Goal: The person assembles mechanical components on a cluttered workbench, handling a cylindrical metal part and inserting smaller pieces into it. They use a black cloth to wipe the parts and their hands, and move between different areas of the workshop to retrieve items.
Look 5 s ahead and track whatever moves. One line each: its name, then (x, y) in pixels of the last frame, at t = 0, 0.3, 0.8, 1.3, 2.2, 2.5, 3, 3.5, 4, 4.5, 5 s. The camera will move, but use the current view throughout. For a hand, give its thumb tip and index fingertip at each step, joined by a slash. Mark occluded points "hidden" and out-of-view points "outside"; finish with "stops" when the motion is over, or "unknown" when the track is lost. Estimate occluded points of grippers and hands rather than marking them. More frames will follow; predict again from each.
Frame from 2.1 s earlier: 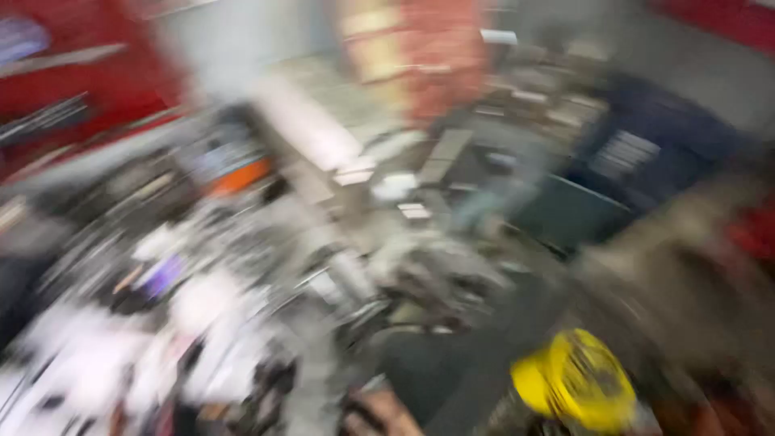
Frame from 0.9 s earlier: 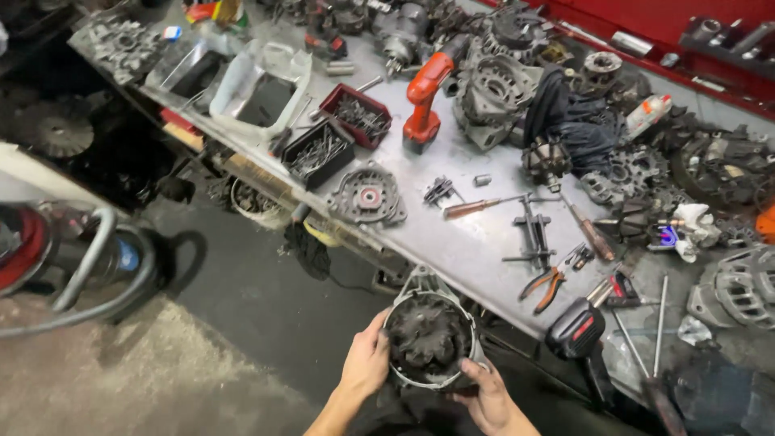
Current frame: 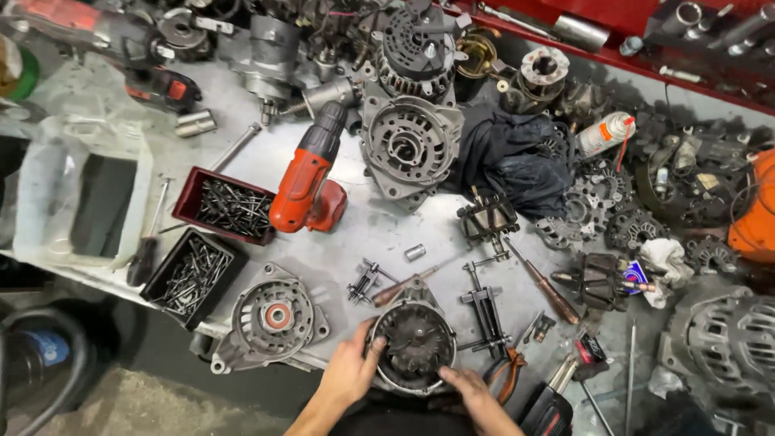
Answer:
dark claw-pole rotor with shaft: (487, 218) (487, 218) (486, 227) (499, 309) (471, 342) (466, 349) (461, 353) (478, 363) (478, 418) (476, 432) outside
left hand: (381, 340)/(376, 321) (391, 339)/(373, 314) (399, 331)/(372, 315) (463, 329)/(460, 303) (446, 371)/(438, 349) (436, 372)/(436, 351) (449, 369)/(440, 350) (436, 358)/(423, 345) (443, 390)/(442, 369) (440, 405)/(452, 393) (430, 415)/(449, 407)
right hand: (456, 368)/(450, 365) (468, 316)/(489, 305) (463, 249)/(508, 213) (472, 348)/(525, 277) (455, 367)/(499, 345) (454, 381)/(489, 370) (453, 395)/(473, 366) (450, 398)/(496, 346) outside/(456, 350) (510, 397)/(458, 364) outside/(447, 369)

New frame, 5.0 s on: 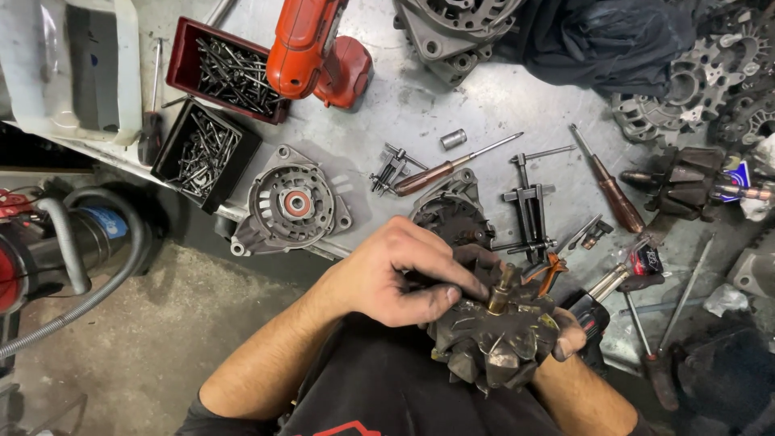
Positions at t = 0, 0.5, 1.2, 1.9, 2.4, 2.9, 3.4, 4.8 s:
dark claw-pole rotor with shaft: (496, 331) (491, 330) (482, 307) (488, 297) (476, 293) (476, 296) (467, 300) (450, 310)
left hand: (451, 293)/(476, 286) (444, 308)/(468, 298) (463, 274)/(468, 261) (465, 253)/(468, 239) (462, 271)/(466, 252) (449, 273)/(446, 250) (426, 235)/(428, 222) (433, 293)/(431, 280)
right hand: (566, 346)/(476, 257) (562, 350)/(466, 257) (547, 325)/(463, 243) (561, 315)/(470, 227) (532, 329)/(476, 231) (529, 322)/(460, 230) (538, 311)/(440, 238) (523, 324)/(460, 247)

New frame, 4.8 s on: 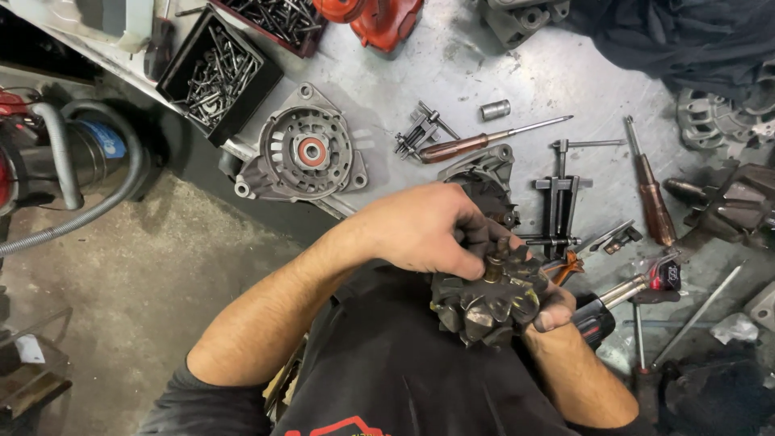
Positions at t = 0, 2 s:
dark claw-pole rotor with shaft: (487, 293) (623, 51)
left hand: (474, 272)/(468, 259) (337, 259)/(336, 248)
right hand: (542, 322)/(488, 233) (591, 142)/(635, 135)

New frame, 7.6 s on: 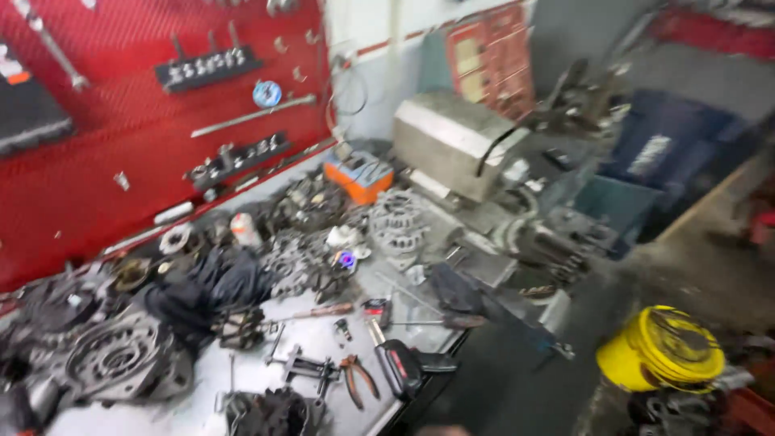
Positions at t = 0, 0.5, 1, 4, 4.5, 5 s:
right hand: (443, 435)/(422, 417) (452, 310)/(433, 319) (337, 379)/(329, 402) (334, 383)/(329, 382) (330, 345)/(326, 344) (283, 382)/(271, 354)

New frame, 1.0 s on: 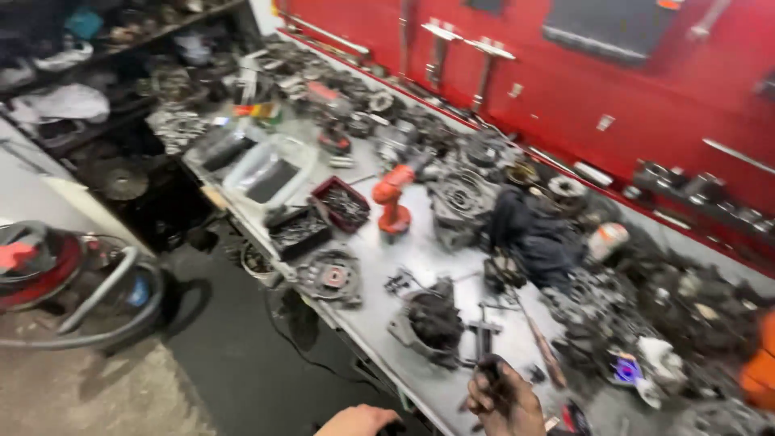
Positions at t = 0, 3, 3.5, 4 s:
right hand: (510, 365)/(487, 361) (505, 361)/(504, 354) (537, 341)/(536, 335) (482, 298)/(502, 278)

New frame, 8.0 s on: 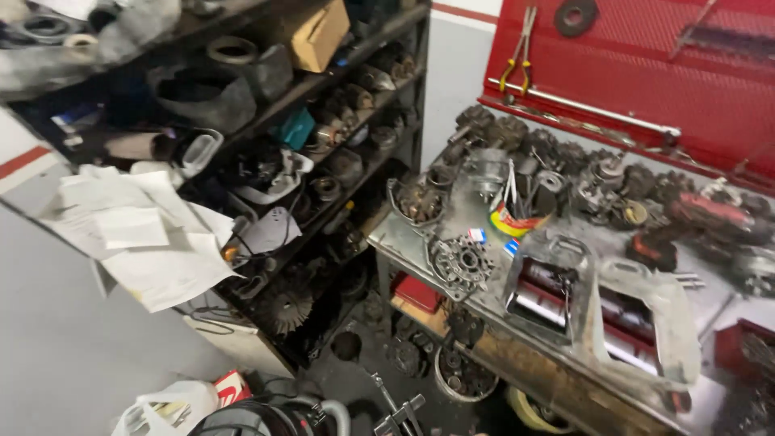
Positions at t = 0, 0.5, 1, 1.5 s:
large silver gear puller: hidden hidden outside (512, 364)

